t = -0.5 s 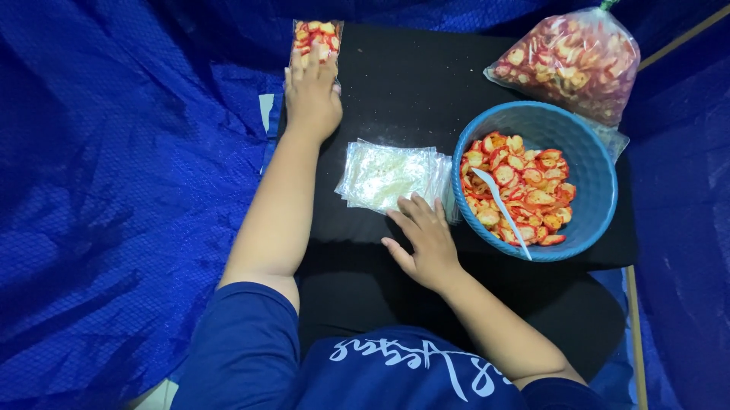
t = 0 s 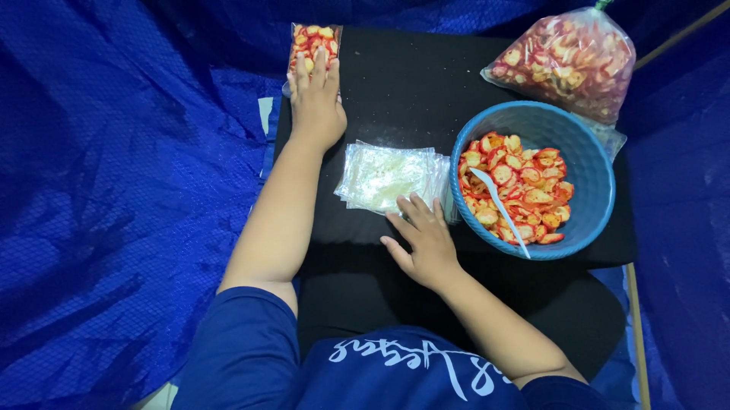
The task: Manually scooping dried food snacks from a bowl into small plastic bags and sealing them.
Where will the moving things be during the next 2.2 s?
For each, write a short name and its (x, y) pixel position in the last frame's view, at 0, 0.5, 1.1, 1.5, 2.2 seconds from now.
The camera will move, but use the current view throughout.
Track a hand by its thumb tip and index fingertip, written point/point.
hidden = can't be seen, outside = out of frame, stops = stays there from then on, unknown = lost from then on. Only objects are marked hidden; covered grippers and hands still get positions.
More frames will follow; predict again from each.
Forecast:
small empty clear zip bag: (390, 177) (390, 177) (390, 180) (386, 176) (403, 207)
left hand: (335, 98)/(334, 61) (396, 240)/(396, 187) (415, 244)/(416, 213) (402, 207)/(407, 204) (406, 230)/(392, 213)
right hand: (385, 241)/(390, 215) (389, 241)/(400, 205) (407, 258)/(420, 220) (412, 264)/(422, 228) (423, 246)/(429, 213)

